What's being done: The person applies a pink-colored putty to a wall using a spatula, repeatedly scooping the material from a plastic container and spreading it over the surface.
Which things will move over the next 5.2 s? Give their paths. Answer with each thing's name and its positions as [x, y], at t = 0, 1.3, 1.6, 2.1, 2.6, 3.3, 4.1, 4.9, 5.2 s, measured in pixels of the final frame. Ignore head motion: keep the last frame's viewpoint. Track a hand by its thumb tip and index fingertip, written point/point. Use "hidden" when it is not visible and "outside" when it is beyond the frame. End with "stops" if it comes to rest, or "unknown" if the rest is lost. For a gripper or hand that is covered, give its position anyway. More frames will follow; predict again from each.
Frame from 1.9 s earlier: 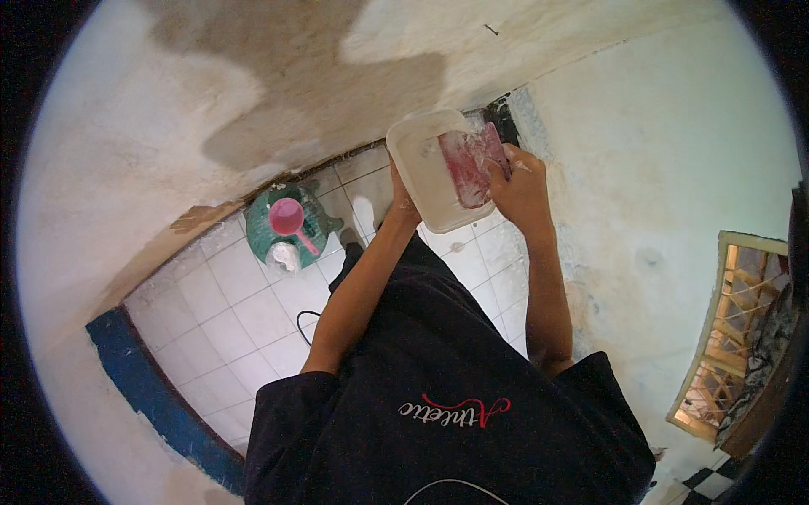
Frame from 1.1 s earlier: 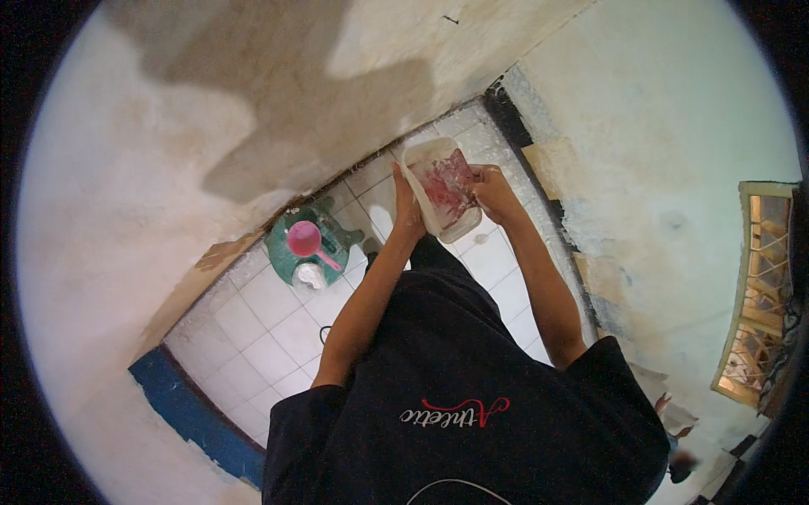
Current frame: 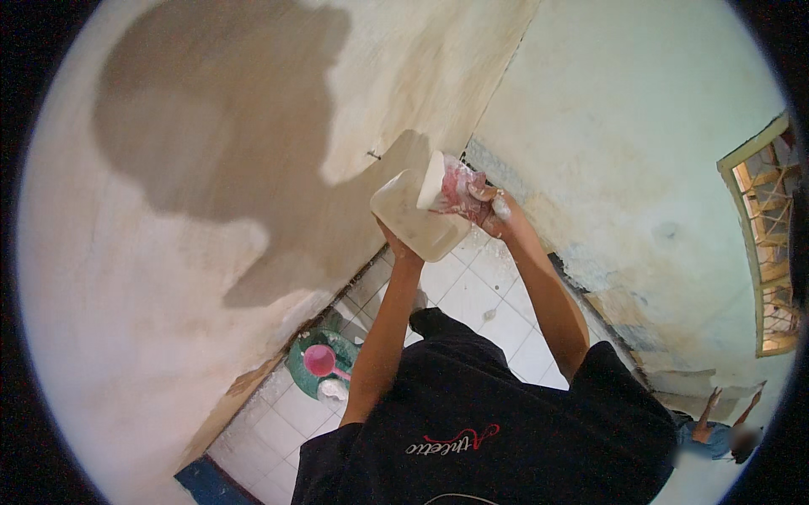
white rectangular plastic container: [418, 217] [356, 280] [350, 304] [356, 282] [362, 273] [353, 254] [390, 217] [384, 226] [380, 236]
pink putty spatula: [455, 187] [484, 71] [453, 149] [454, 73] [462, 110] [470, 153] [436, 162] [461, 97] [462, 69]
left hand: [403, 217]/[405, 190] [333, 282]/[350, 261] [324, 298]/[342, 276] [336, 280]/[355, 260] [339, 266]/[360, 248] [338, 238]/[354, 224] [378, 210]/[389, 204] [373, 219]/[391, 215] [365, 218]/[386, 215]
right hand: [474, 186]/[458, 179] [514, 61]/[491, 60] [462, 141]/[454, 139] [474, 60]/[466, 64] outside [478, 154]/[471, 150] [441, 161]/[439, 164] [457, 104]/[461, 100] [456, 81]/[462, 74]

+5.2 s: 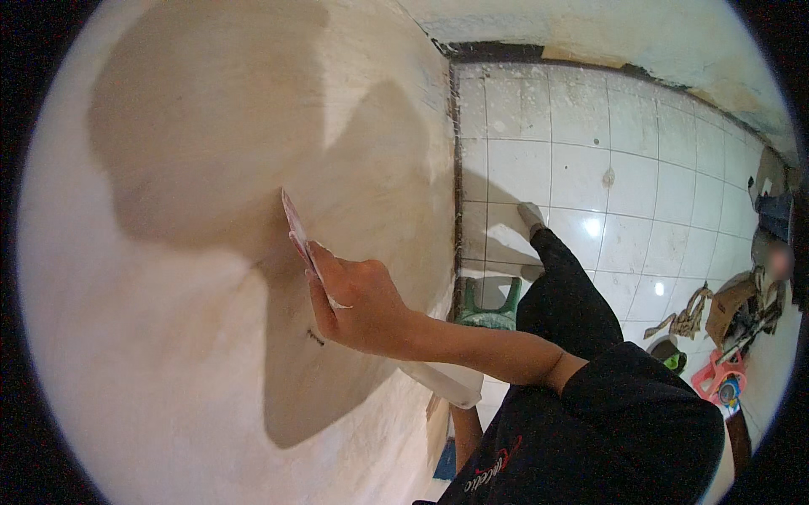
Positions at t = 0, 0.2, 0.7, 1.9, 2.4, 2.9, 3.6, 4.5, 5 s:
white rectangular plastic container: [449, 380] [458, 405] [449, 416] [455, 407] [451, 411] [453, 407] hidden [465, 388] [459, 422]
pink putty spatula: [300, 235] [273, 355] [229, 464] hidden [406, 80] [143, 140] [298, 204] [322, 132] [335, 100]
left hand: [427, 364]/[439, 354] [428, 386]/[441, 374] [436, 432]/[442, 417] [441, 410]/[436, 402] [435, 420]/[432, 403] [441, 410]/[438, 396] unknown
right hand: [320, 280]/[308, 248] [298, 390]/[275, 361] [241, 481]/[228, 454] unknown

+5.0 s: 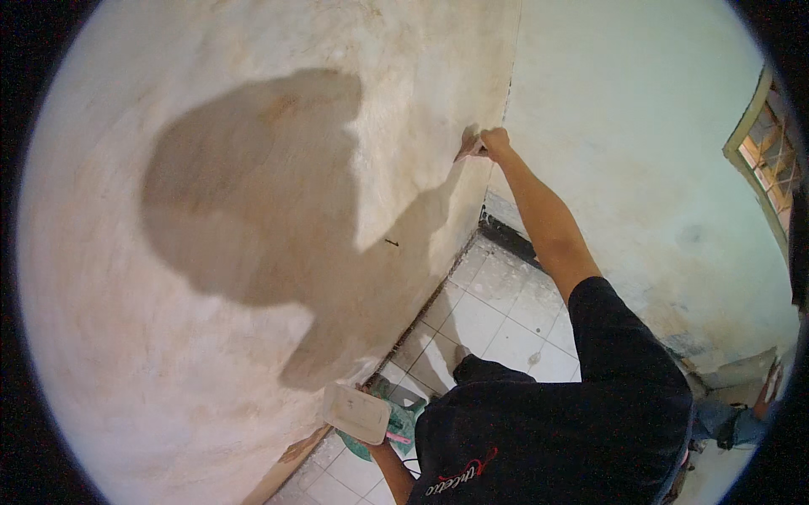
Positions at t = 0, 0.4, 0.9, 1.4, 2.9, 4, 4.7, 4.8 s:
white rectangular plastic container: [355, 413] [365, 382] [382, 398] [410, 443] [422, 345] [421, 341] [414, 349] [413, 348]
pink putty spatula: [470, 148] [470, 40] [487, 134] [445, 142] [417, 349] [408, 345] [401, 360] [400, 356]
left hand: [340, 414]/[349, 391] [348, 387]/[358, 364] [362, 396]/[377, 373] [389, 442]/[403, 421] [395, 344]/[414, 326] [388, 339]/[415, 318] [389, 346]/[407, 324] [387, 344]/[406, 323]
right hand: [481, 129]/[485, 134] [478, 15]/[479, 24] [509, 120]/[505, 126] [456, 119]/[460, 125] [428, 348]/[417, 326] [421, 344]/[405, 325] [415, 357]/[400, 341] [414, 354]/[399, 338]

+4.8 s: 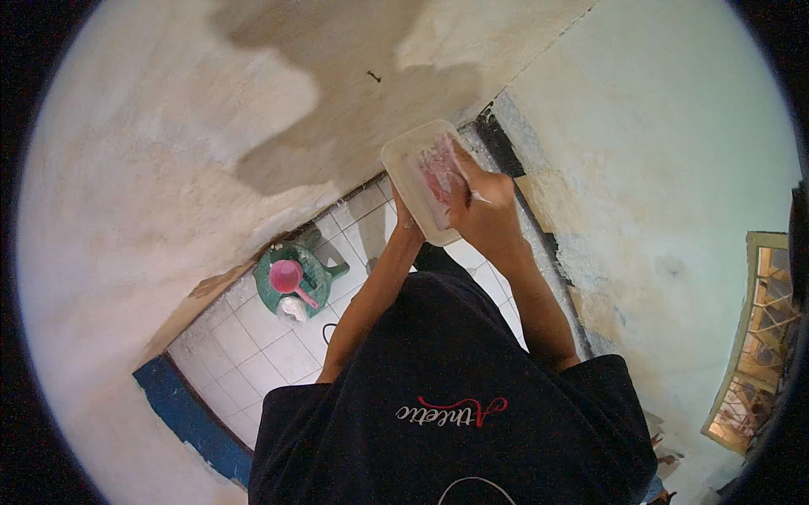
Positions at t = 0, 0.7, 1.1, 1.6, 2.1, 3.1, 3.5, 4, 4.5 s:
white rectangular plastic container: [427, 182] [420, 189] [424, 162] [415, 169] [413, 159] [447, 195] [420, 172] stops
pink putty spatula: [437, 173] [421, 179] [432, 140] [438, 139] [412, 145] [459, 190] [438, 158] [438, 156] [433, 150]
left hand: [394, 164]/[431, 145] [387, 172]/[423, 154] [379, 143]/[420, 124] [375, 156]/[408, 137] [373, 149]/[407, 130] [395, 190]/[443, 159] [377, 157]/[418, 137] [372, 161]/[418, 140] [370, 159]/[412, 138]
right hand: [458, 179]/[451, 143] [444, 186]/[435, 149] [449, 153]/[442, 107] [444, 149]/[443, 102] [425, 139]/[428, 104] [489, 177]/[480, 149] [472, 146]/[456, 114] [470, 145]/[453, 113] [459, 145]/[438, 115]

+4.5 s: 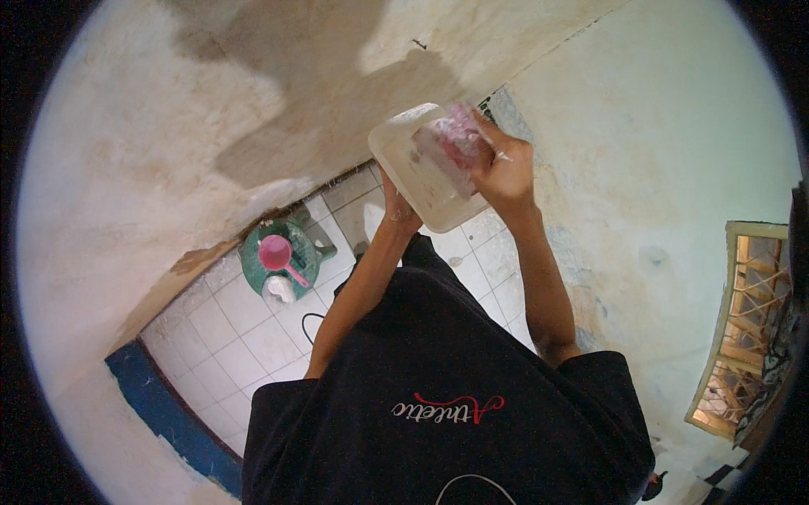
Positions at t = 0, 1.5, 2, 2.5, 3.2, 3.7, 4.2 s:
white rectangular plastic container: [427, 168] [423, 156] [431, 161] stops
pink putty spatula: [451, 149] [467, 140] [478, 137] [479, 123] [455, 145] [474, 124] [462, 138]
left hand: [381, 151]/[423, 135] [376, 165]/[408, 133] [379, 168]/[415, 138] [381, 177]/[415, 140] [385, 167]/[427, 138] stops
right hand: [477, 146]/[461, 116] [504, 134]/[499, 100] [518, 138]/[514, 98] [517, 124]/[526, 91] [501, 149]/[485, 109] [513, 136]/[498, 89] [508, 140]/[492, 99]

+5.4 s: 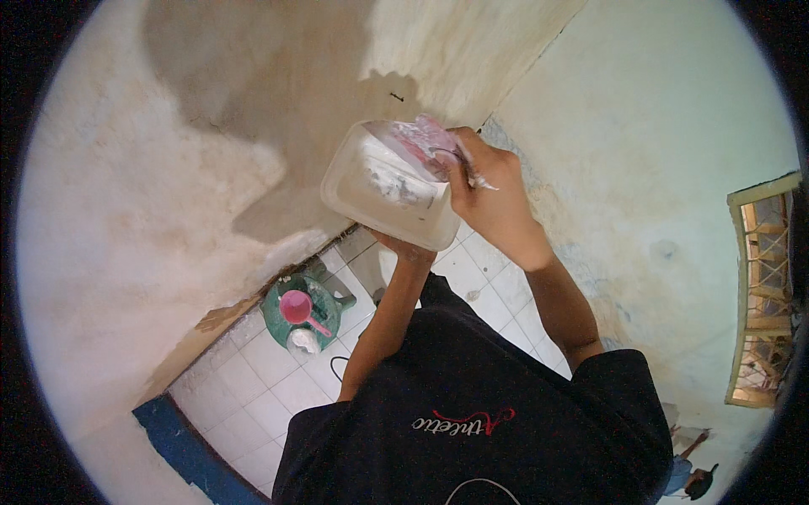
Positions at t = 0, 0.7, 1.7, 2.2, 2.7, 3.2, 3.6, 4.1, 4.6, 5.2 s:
white rectangular plastic container: [391, 186] [379, 190] [422, 212] [431, 213] [420, 211] [417, 231] [427, 229] [433, 238] [426, 225] [422, 223]
pink putty spatula: [417, 148] [387, 175] [421, 205] [434, 208] [434, 199] [440, 218] [440, 225] [442, 234] [449, 214] [445, 209]
left hand: [357, 215]/[379, 172] [357, 207]/[380, 170] [394, 215]/[422, 188] [400, 214]/[434, 191] [384, 212]/[423, 191] [377, 231]/[423, 207] [385, 214]/[430, 205] [408, 225]/[444, 210] [396, 221]/[429, 203] [393, 224]/[424, 205]
right hand: [452, 156]/[447, 139] [418, 194]/[404, 174] [442, 207]/[437, 193] [450, 208]/[448, 196] [453, 197]/[447, 181] [455, 212]/[456, 206] [461, 217]/[460, 208] [460, 225]/[461, 218] [469, 205]/[476, 202] [462, 201]/[468, 199]

